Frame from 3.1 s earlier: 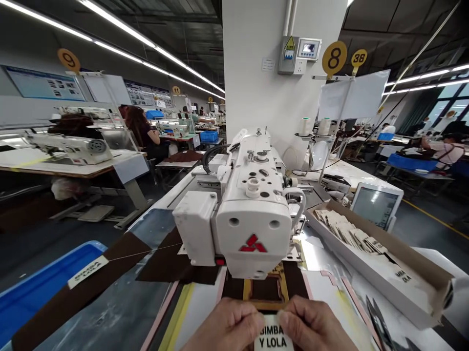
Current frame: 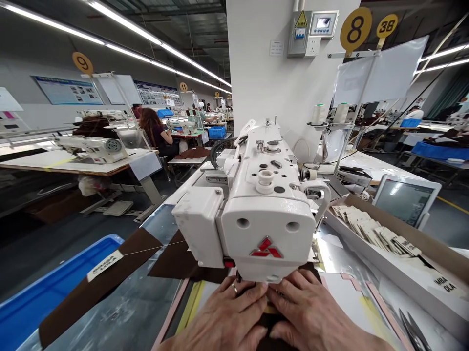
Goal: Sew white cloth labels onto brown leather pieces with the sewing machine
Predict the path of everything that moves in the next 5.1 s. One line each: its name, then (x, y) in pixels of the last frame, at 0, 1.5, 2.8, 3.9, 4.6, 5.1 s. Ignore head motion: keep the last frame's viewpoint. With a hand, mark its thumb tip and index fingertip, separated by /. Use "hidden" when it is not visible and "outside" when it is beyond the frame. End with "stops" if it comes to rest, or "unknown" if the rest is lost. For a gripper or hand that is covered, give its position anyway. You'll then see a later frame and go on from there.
left hand: (252, 323)/(274, 299) (250, 337)/(276, 304) (242, 332)/(265, 304) (242, 326)/(264, 293) (236, 328)/(255, 303) outside/(233, 321)
right hand: (267, 325)/(263, 296) (273, 335)/(266, 299) (274, 333)/(267, 299) (276, 307)/(268, 292) (281, 301)/(272, 289) (279, 330)/(272, 298)

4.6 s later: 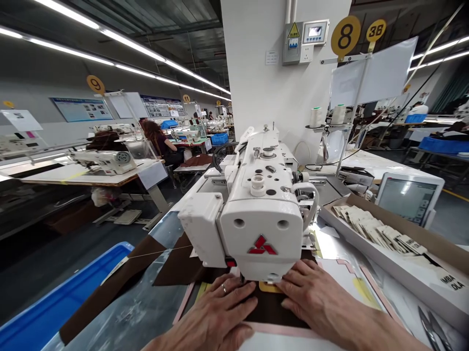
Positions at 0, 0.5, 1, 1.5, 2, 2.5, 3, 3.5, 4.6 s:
white BIMBA Y LOLA cloth label: (268, 282) (262, 287) (267, 287) (266, 291) (260, 291) (258, 291) (258, 290) (262, 289) hidden
brown leather piece: (269, 303) (259, 313) (265, 317) (267, 320) (265, 323) (266, 317) (272, 315) (274, 314) (262, 298)
left hand: (241, 327)/(259, 303) outside/(238, 320) (251, 327)/(266, 294) (260, 335)/(275, 297) (258, 334)/(273, 306) (249, 339)/(270, 299) (254, 350)/(269, 294) (255, 346)/(269, 293) (231, 332)/(244, 288)
right hand: (284, 301)/(275, 289) (283, 329)/(276, 298) (268, 335)/(263, 301) (276, 327)/(272, 302) (271, 336)/(270, 307) (288, 343)/(282, 305) (335, 342)/(322, 311) (336, 329)/(326, 310) (337, 343)/(325, 319)

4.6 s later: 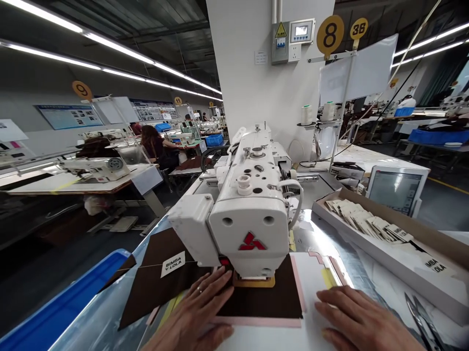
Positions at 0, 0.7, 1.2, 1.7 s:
white BIMBA Y LOLA cloth label: hidden (270, 284) (249, 342) (238, 325)
brown leather piece: (258, 294) (270, 309) outside (230, 346)
left hand: (229, 329)/(240, 286) (236, 311)/(245, 313) outside (208, 329)/(204, 310)
right hand: (328, 330)/(317, 309) (314, 321)/(308, 313) unknown

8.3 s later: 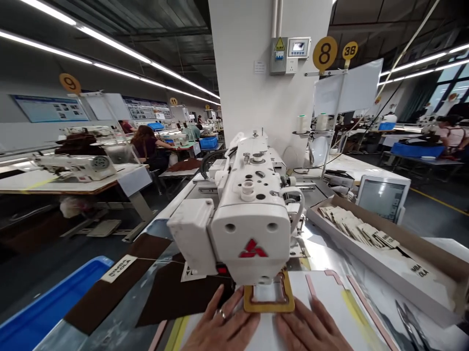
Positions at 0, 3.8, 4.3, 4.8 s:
brown leather piece: hidden (258, 349) (259, 326) (268, 319)
left hand: outside/(264, 313) (229, 343)/(212, 350) (245, 277)/(238, 280) outside/(255, 306)

